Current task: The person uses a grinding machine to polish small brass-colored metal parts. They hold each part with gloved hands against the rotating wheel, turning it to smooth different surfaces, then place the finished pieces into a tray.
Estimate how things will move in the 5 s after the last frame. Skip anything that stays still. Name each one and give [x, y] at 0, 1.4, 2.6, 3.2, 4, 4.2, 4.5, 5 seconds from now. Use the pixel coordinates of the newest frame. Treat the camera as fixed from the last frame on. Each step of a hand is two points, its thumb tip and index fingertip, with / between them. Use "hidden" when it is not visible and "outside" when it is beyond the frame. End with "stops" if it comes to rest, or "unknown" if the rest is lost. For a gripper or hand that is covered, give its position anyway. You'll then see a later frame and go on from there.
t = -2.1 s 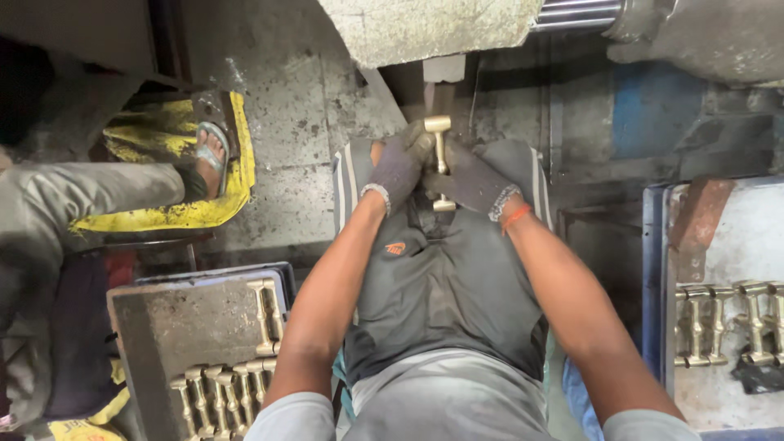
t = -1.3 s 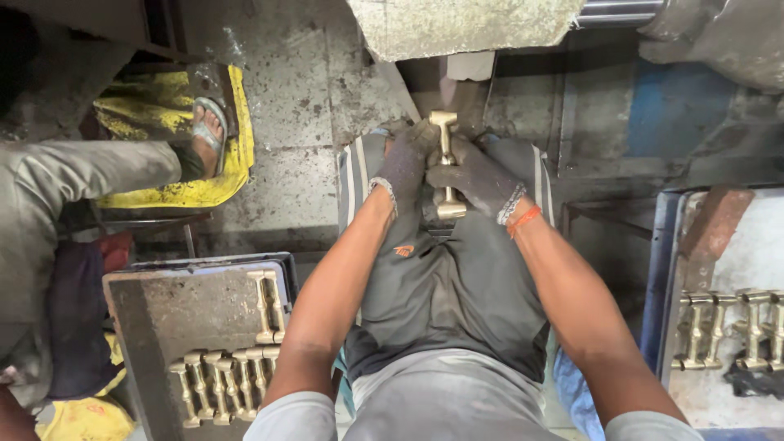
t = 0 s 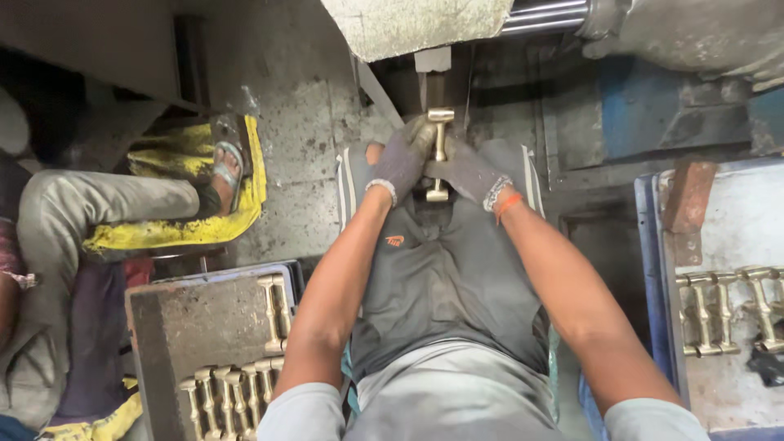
brass handle with T-shaped ends: [440, 156] [442, 163] [437, 181] [436, 148] [445, 159] [440, 170] [437, 153] [438, 141]
left hand: [432, 129]/[443, 125] [427, 139]/[437, 132] [441, 153]/[432, 133] [428, 126]/[443, 130] [431, 132]/[440, 118] [428, 140]/[440, 129] [422, 126]/[439, 127] [427, 120]/[442, 130]
right hand: [421, 170]/[417, 149] [428, 183]/[429, 173] [420, 198]/[422, 171] [424, 155]/[421, 157] [428, 173]/[422, 151] [428, 198]/[425, 193] [424, 170]/[425, 170] [423, 152]/[424, 157]

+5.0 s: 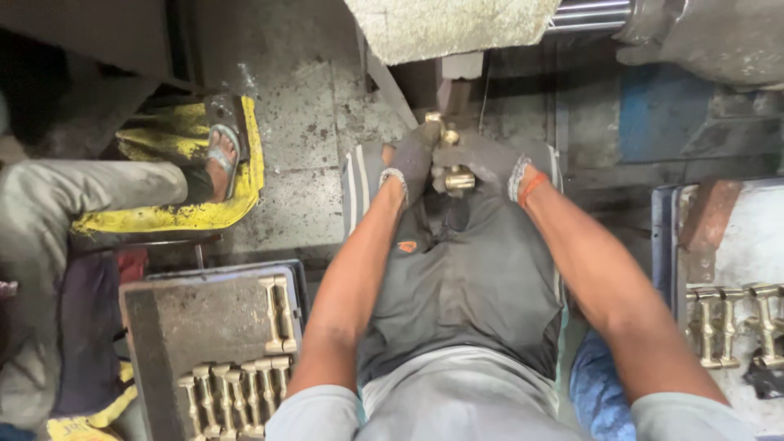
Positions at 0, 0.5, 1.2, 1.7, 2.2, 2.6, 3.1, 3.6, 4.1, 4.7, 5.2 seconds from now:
brass handle with T-shaped ends: [448, 147] [474, 209] [449, 185] [444, 150] [455, 169] [454, 174] [440, 139] [481, 237] [664, 215] hidden hidden
brass handle with T-shaped ends: [283, 383] [283, 383] [283, 383] [283, 383] [283, 383] [283, 383] [283, 383] [283, 383] [283, 383] [283, 383] [269, 376]
left hand: [437, 124]/[452, 134] [472, 274]/[464, 209] [437, 169]/[446, 147] [430, 137]/[441, 138] [443, 151]/[449, 136] [444, 144]/[449, 136] [425, 129]/[442, 127] [457, 200]/[463, 175] [308, 241]/[307, 221] [193, 366]/[190, 360] [278, 379]/[269, 376]
right hand: [433, 160]/[433, 164] [476, 221]/[456, 190] [433, 204]/[441, 191] [432, 152]/[435, 156] [435, 185]/[444, 169] [437, 186]/[438, 155] [428, 141]/[422, 138] [465, 246]/[451, 221] [638, 219]/[659, 210] [544, 153]/[555, 146] [537, 161]/[555, 149]

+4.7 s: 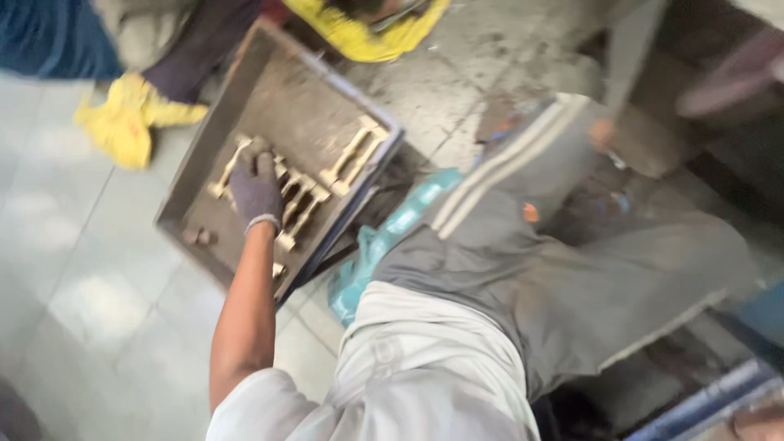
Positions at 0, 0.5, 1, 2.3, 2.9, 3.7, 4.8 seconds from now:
brass handle with T-shaped ends: [304, 213] [311, 216] [380, 161] [687, 104] [708, 122] [699, 102] [662, 121]
left hand: [269, 156]/[269, 150] [315, 224]/[309, 216] [375, 198]/[385, 162] [702, 46]/[674, 55] [644, 137]/[663, 99] [657, 72]/[667, 52] [647, 58]/[630, 72]

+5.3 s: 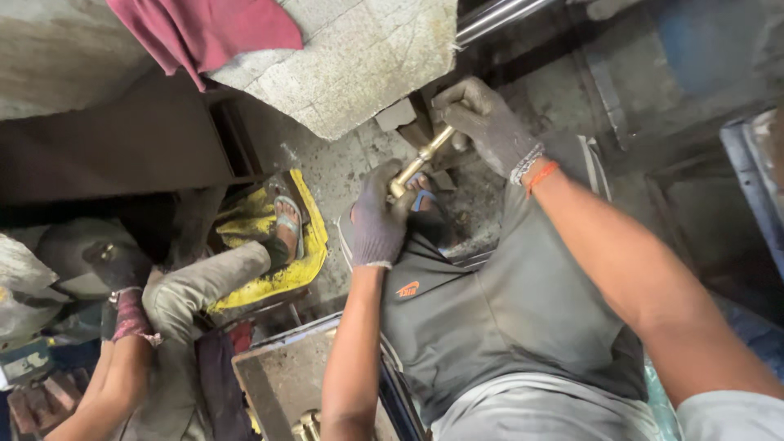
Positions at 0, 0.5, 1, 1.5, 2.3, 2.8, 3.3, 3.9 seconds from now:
brass handle with T-shaped ends: [425, 154] [435, 145] [462, 157] [422, 161] [421, 146] [422, 156] [423, 134] [445, 160]
left hand: [413, 193]/[397, 166] [403, 169]/[418, 168] [421, 204]/[432, 191] [384, 137]/[387, 124] [384, 117]/[387, 123] [417, 213]/[399, 180] [406, 169]/[400, 151] [399, 173]/[393, 141]
right hand: [444, 111]/[439, 107] [444, 96]/[447, 106] [492, 150]/[486, 136] [426, 205]/[418, 189] [443, 128]/[420, 166] [448, 119]/[438, 105] [445, 98]/[441, 95] [483, 164]/[479, 133]

